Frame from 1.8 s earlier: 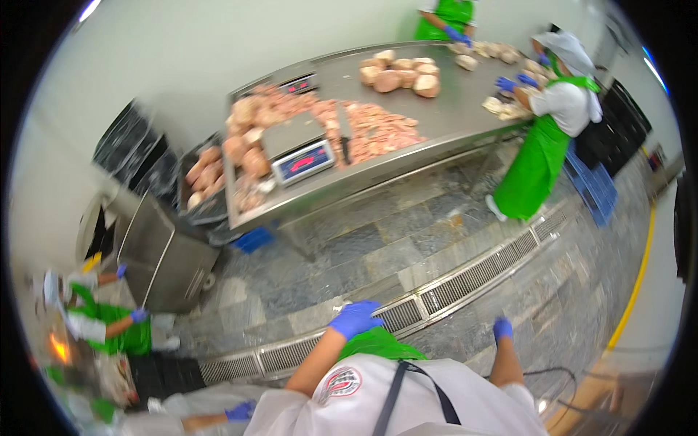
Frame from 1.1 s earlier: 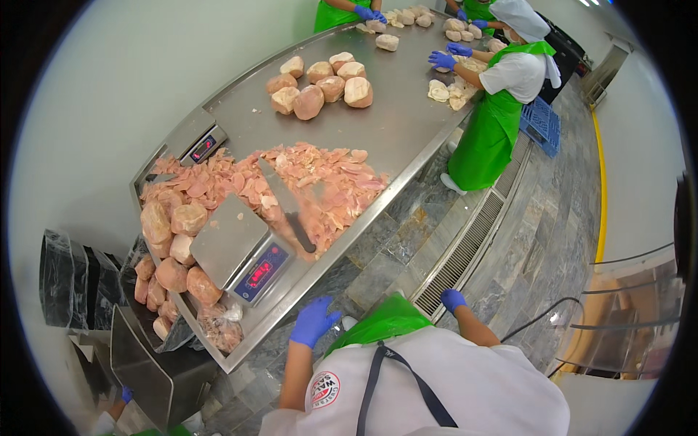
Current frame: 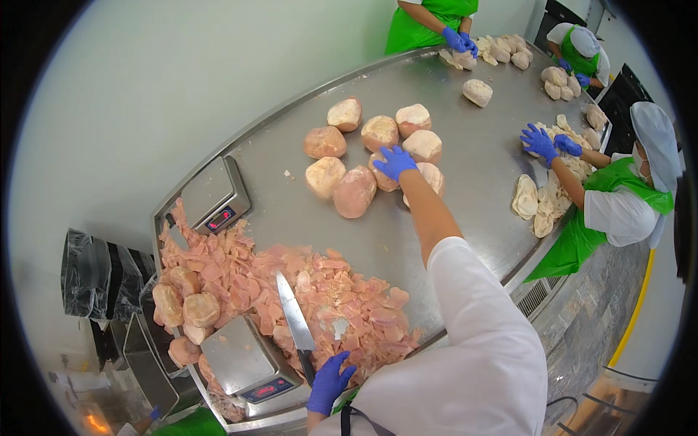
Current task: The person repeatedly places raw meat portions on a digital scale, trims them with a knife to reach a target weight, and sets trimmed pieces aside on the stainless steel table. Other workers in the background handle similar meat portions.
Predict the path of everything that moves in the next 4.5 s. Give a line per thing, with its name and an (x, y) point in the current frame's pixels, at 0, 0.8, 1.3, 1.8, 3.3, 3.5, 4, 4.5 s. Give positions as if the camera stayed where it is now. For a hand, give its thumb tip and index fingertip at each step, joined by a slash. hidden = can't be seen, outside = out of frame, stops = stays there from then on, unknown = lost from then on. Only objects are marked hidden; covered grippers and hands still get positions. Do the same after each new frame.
large black-handled knife: (297, 325) (297, 325) (297, 325) (297, 325) (296, 325) (256, 324) (255, 362) (279, 368)
round pink meat portion with white flecks: (385, 171) (420, 312) (377, 324) (241, 366) (234, 366) (230, 361) stops
left hand: (355, 368)/(346, 354) (412, 318)/(396, 298) (378, 336)/(348, 310) (227, 363)/(225, 356) (221, 362)/(202, 349) (231, 361)/(205, 348) (230, 377)/(206, 338) (235, 373)/(209, 335)
right hand: (373, 162)/(382, 148) (424, 281)/(418, 280) (399, 303)/(384, 299) (260, 371)/(253, 344) (296, 347)/(301, 324) (285, 359)/(286, 334) (289, 385)/(286, 354) (311, 384)/(309, 357)

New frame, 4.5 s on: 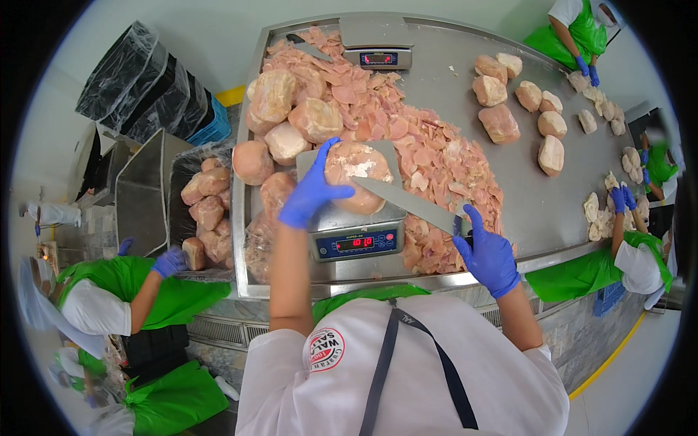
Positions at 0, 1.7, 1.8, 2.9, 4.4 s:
large black-handled knife: (423, 209) (366, 177) (375, 180) (359, 181) (461, 169)
round pink meat portion with white flecks: (358, 177) (376, 181) (377, 180) (388, 187) (370, 184)
left hand: (355, 195)/(337, 140) (389, 195)/(366, 150) (388, 196)/(366, 149) (375, 208)/(367, 152) (323, 186)/(302, 147)
right hand: (457, 239)/(472, 207) (401, 212)/(415, 179) (406, 215)/(420, 183) (409, 201)/(405, 159) (472, 174)/(445, 181)

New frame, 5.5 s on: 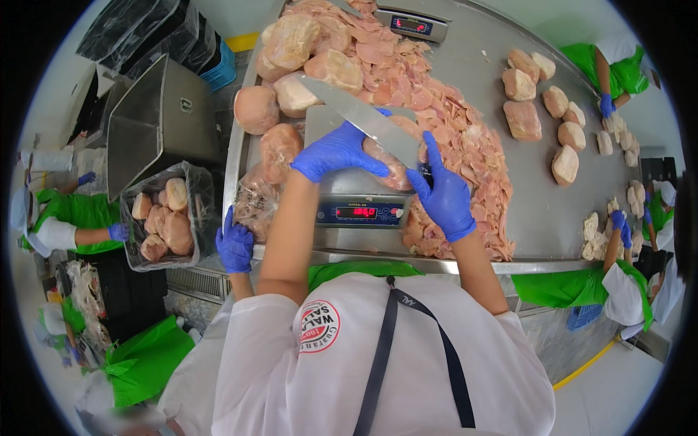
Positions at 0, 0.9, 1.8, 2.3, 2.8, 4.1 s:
large black-handled knife: (376, 129) (480, 123) (437, 146) (440, 139) (474, 171) (450, 165)
round pink meat portion with white flecks: (395, 150) (401, 155) (385, 168) (366, 163) (350, 174) (382, 180)
left hand: (386, 175)/(389, 119) (325, 156)/(328, 154) (388, 190)/(360, 138) (370, 186)/(346, 137) (345, 146)/(340, 130) (379, 167)/(375, 149)
right hand: (407, 176)/(432, 133) (459, 128)/(459, 134) (417, 163)/(414, 155) (428, 183)/(451, 148) (474, 188)/(482, 181) (427, 186)/(435, 170)

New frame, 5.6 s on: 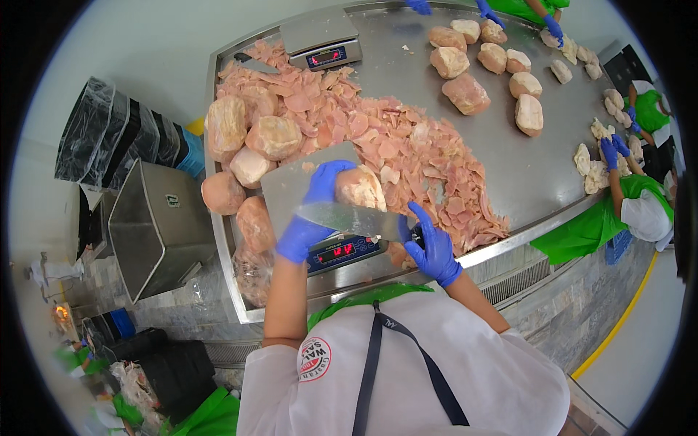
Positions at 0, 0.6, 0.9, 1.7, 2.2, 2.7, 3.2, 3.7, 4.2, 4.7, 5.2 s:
large black-handled knife: (365, 222) (329, 176) (356, 190) (419, 169) (386, 165) (383, 182) (443, 158) (366, 151) (322, 186) (364, 165) (403, 146)
round pink meat portion with white flecks: (359, 194) (360, 207) (364, 201) (349, 198) (344, 202) (334, 203) (306, 195) (308, 195) (329, 199) (337, 198) (313, 242)
left hand: (360, 210)/(350, 166) (367, 224)/(344, 162) (377, 225)/(334, 164) (372, 232)/(327, 184) (379, 237)/(332, 202) (368, 231)/(360, 215) (273, 262)/(252, 258) (289, 193)/(256, 181) (345, 208)/(304, 170) (346, 207)/(317, 176) (289, 259)/(295, 233)
right hand: (402, 244)/(414, 203) (379, 208)/(384, 166) (396, 221)/(399, 184) (397, 203)/(406, 178) (379, 206)/(383, 172) (385, 224)/(391, 186) (440, 199)/(453, 172) (410, 200)/(410, 164) (376, 211)/(373, 172) (362, 169)/(354, 160) (423, 190)/(420, 169)

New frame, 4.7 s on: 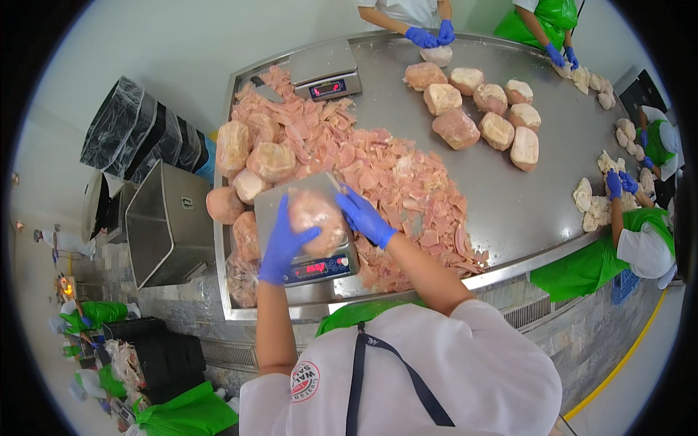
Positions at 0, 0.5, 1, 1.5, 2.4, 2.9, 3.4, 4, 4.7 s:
large black-handled knife: (341, 196) (376, 183) (405, 202) (422, 214) (401, 211) (395, 214) (391, 202) (388, 195) (388, 195)
round pink meat portion with white flecks: (316, 221) (292, 257) (169, 277) (154, 235) (188, 220) (188, 220) (188, 220) hidden hidden
round tan meat portion with white patch: (496, 131) (496, 131) (496, 131) (496, 131) (496, 131) (496, 131) (496, 131) (496, 131) (487, 170)
large stainless steel bin: (167, 225) (167, 225) (167, 225) (167, 225) (169, 224) (183, 224) (203, 222) (193, 220) (193, 220)
left hand: (318, 230)/(299, 201) (268, 269)/(276, 248) (160, 291)/(161, 274) (156, 237)/(162, 236) (195, 244)/(195, 246) (224, 259)/(221, 263) (235, 265)/(237, 265) (193, 235)/(188, 229) (389, 255)/(403, 248)
right hand: (337, 198)/(336, 189) (393, 221)/(396, 201) (422, 241)/(438, 216) (436, 252)/(448, 229) (412, 262)/(426, 240) (403, 263)/(418, 238) (404, 254)/(425, 223) (466, 132)/(478, 117) (485, 189)/(483, 150)

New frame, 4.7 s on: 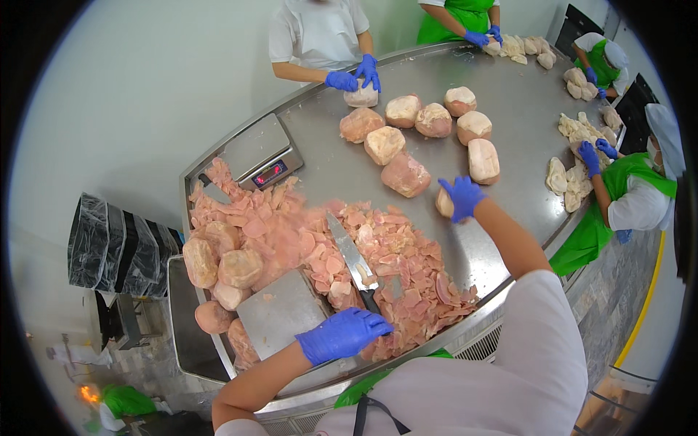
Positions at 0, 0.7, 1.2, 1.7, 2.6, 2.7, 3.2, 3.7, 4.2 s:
round tan meat portion with white patch: (453, 202) (402, 306) (296, 312) (293, 304) (289, 332) (285, 335) (200, 298) (218, 310) (219, 312)
oblong pink meat portion: (406, 174) (406, 174) (406, 174) (406, 174) (406, 174) (406, 174) (406, 174) (407, 176) (435, 230)
left hand: (374, 335)/(385, 324) (391, 321)/(395, 304) (283, 318)/(274, 312) (244, 357)/(235, 353) (287, 343)/(270, 332) (282, 345)/(268, 333) (201, 306)/(184, 304) (210, 308)/(194, 315) (208, 318)/(189, 325)
right hand: (456, 221)/(443, 182) (423, 297)/(403, 285) (327, 326)/(321, 295) (403, 323)/(398, 297) (299, 351)/(285, 308) (298, 353)/(282, 311) (328, 277)/(321, 254) (400, 188)/(405, 151) (442, 179)/(455, 162)

